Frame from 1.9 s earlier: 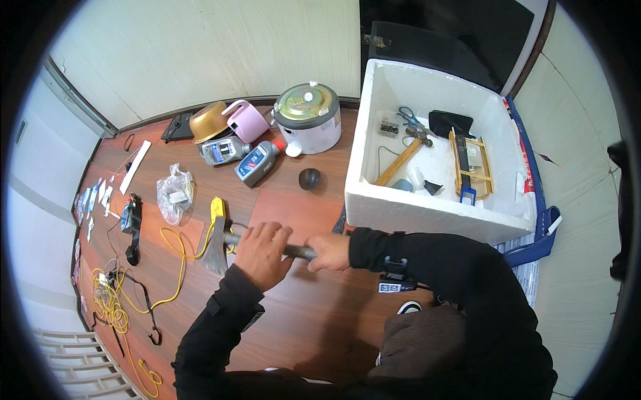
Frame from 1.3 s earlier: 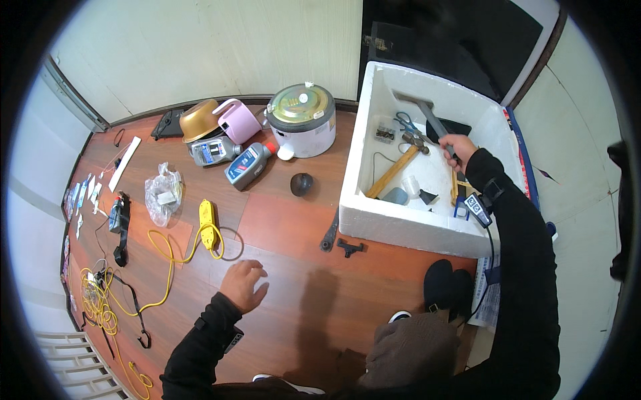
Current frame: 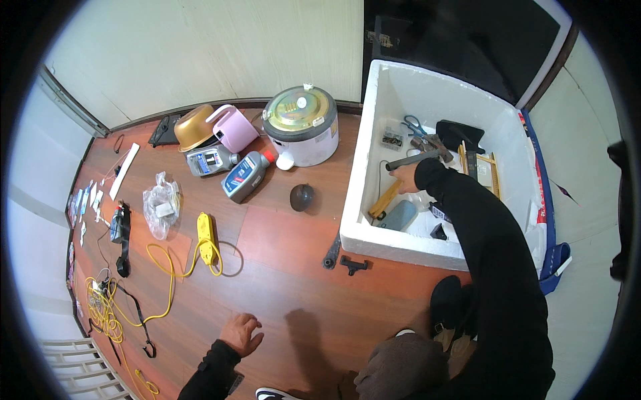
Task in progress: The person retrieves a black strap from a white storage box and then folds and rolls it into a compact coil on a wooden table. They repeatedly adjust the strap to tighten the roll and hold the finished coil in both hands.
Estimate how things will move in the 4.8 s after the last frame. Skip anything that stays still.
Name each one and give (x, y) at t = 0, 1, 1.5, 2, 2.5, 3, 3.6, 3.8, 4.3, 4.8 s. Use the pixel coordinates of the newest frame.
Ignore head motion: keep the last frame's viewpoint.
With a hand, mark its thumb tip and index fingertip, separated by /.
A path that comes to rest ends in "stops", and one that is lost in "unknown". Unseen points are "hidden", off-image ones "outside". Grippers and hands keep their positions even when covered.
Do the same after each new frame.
grey-handled metal hatchet: (422, 157) (441, 170) (442, 168) (448, 169) stops
wooden-handled ball-peen hammer: (391, 194) (391, 194) (391, 194) (391, 194) (411, 177) (413, 177) (413, 178) (406, 187) (402, 192) (405, 188)
left hand: (261, 335)/(258, 327) (270, 347)/(266, 341) (272, 348)/(267, 341) (270, 355)/(266, 348) (279, 356)/(274, 349) (278, 363)/(274, 356) (277, 361)/(272, 353) (277, 360)/(272, 353) (280, 359)/(275, 350) (285, 358)/(281, 350)
right hand: (401, 191)/(393, 175) (443, 207)/(433, 189) (435, 200)/(436, 185) (444, 200)/(443, 192) (401, 206)/(391, 195) (389, 221)/(380, 213) (387, 229)/(380, 218) (375, 238)/(369, 230) (407, 223)/(390, 211) (387, 240)/(371, 228)

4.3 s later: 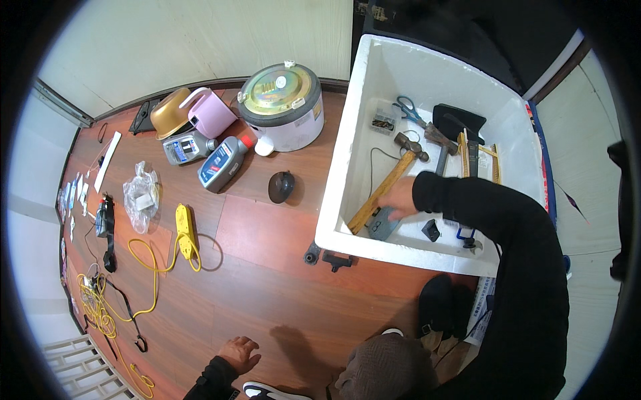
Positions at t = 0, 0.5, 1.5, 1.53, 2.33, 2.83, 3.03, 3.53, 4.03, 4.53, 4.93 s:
black T-shaped clamp: (338, 261) (338, 261) (338, 261) (338, 261) (335, 260) (348, 288) (402, 274) hidden hidden hidden hidden
black tapered wrench with a hole: (314, 251) (314, 251) (314, 251) (314, 251) (310, 248) (304, 255) (288, 276) (257, 333) (269, 334) stops
left hand: (259, 356)/(255, 347) (264, 355)/(260, 346) (262, 353)/(260, 344) (263, 352)/(260, 343) (313, 265)/(302, 251) (306, 264)/(301, 261) (291, 278)/(296, 278) (257, 299)/(267, 306) (257, 296)/(276, 310) stops
right hand: (391, 219)/(373, 206) (368, 237)/(352, 222) (404, 160)/(397, 156) (416, 164)/(408, 159) (351, 276)/(348, 258) (362, 296)/(364, 290) (420, 290)/(423, 273) (426, 217)/(425, 197) (336, 316)/(327, 302) (342, 317)/(330, 295) (348, 316)/(333, 305)

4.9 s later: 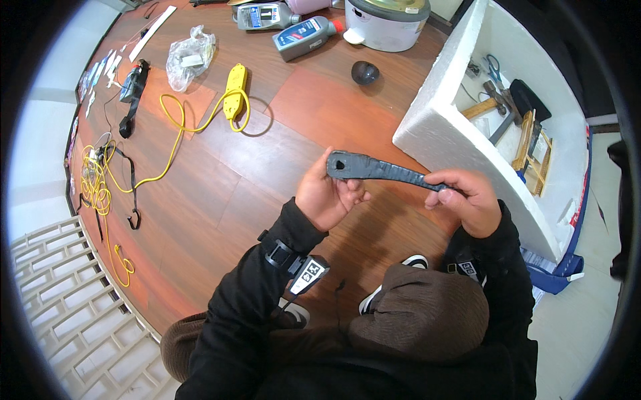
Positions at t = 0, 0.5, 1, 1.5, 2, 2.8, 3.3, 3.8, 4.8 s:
black tapered wrench with a hole: (381, 169) (386, 171) (382, 169) (390, 164) (509, 101) hidden hidden hidden hidden
left hand: (329, 147)/(357, 165) (338, 150)/(368, 159) (357, 162)/(368, 152) (371, 172)/(374, 161) (350, 159)/(356, 177) (356, 152)/(350, 155) (334, 150)/(328, 149) (353, 133)/(346, 127) (122, 93)/(123, 92)
right hand: (442, 194)/(426, 179) (432, 190)/(431, 187) (431, 189)/(431, 187) (432, 185)/(434, 176) (524, 131)/(523, 137) (495, 106)/(485, 87) (462, 128)/(457, 90) (451, 135)/(462, 90) outside

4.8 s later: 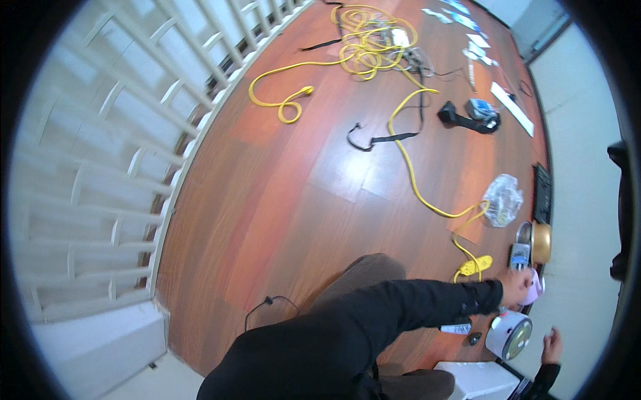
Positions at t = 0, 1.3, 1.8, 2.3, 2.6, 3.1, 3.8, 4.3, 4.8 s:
thin black strap with buckle: (409, 135) (409, 135) (409, 135) (409, 135) (422, 131) (486, 136) (514, 161) (497, 171) (482, 166)
left hand: (524, 288)/(524, 285) (521, 43)/(508, 34) (474, 53)/(465, 47) (475, 41)/(466, 34) (419, 141)/(408, 130) (475, 166)/(468, 163) (504, 165)/(503, 159) (482, 181)/(482, 174) (447, 149)/(446, 144)

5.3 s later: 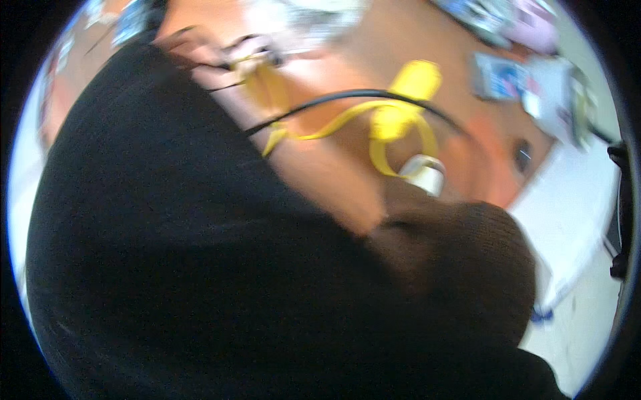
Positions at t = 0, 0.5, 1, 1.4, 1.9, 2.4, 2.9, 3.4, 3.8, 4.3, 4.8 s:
thin black strap with buckle: (210, 66) (116, 132) (56, 91) (113, 138) (31, 207) hidden hidden hidden hidden hidden hidden
left hand: (154, 175)/(150, 159) (180, 185)/(149, 149) (179, 183)/(180, 182) (136, 167)/(146, 173) (83, 177)/(101, 183) (32, 240)/(42, 224) unknown
right hand: (128, 161)/(138, 151) (173, 223)/(177, 217) unknown

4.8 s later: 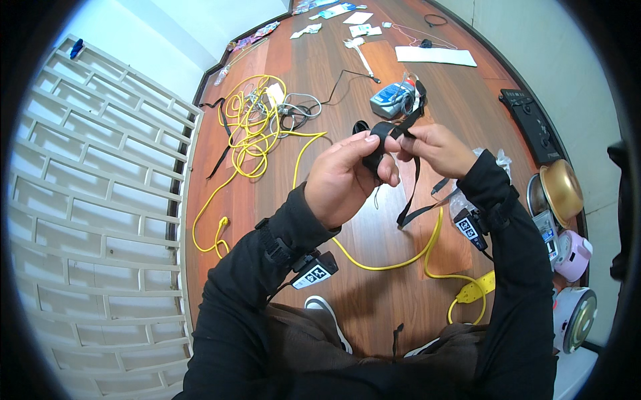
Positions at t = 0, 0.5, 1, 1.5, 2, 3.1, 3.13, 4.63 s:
thin black strap with buckle: (389, 133) (417, 126) (377, 158) (378, 141) (394, 149) stops
left hand: (368, 138)/(392, 145) (396, 161)/(407, 155) (353, 127)/(358, 130) (350, 137)/(361, 134) (370, 143)/(373, 144) (371, 145)/(371, 152) (370, 144)/(371, 152) (372, 158)/(385, 170)
right hand: (404, 140)/(399, 150) (444, 103)/(431, 110) (397, 205)/(398, 208) (393, 159)/(382, 155) (393, 157)/(386, 140) (397, 163)/(392, 138) (397, 162)/(392, 137) (412, 139)/(411, 139)

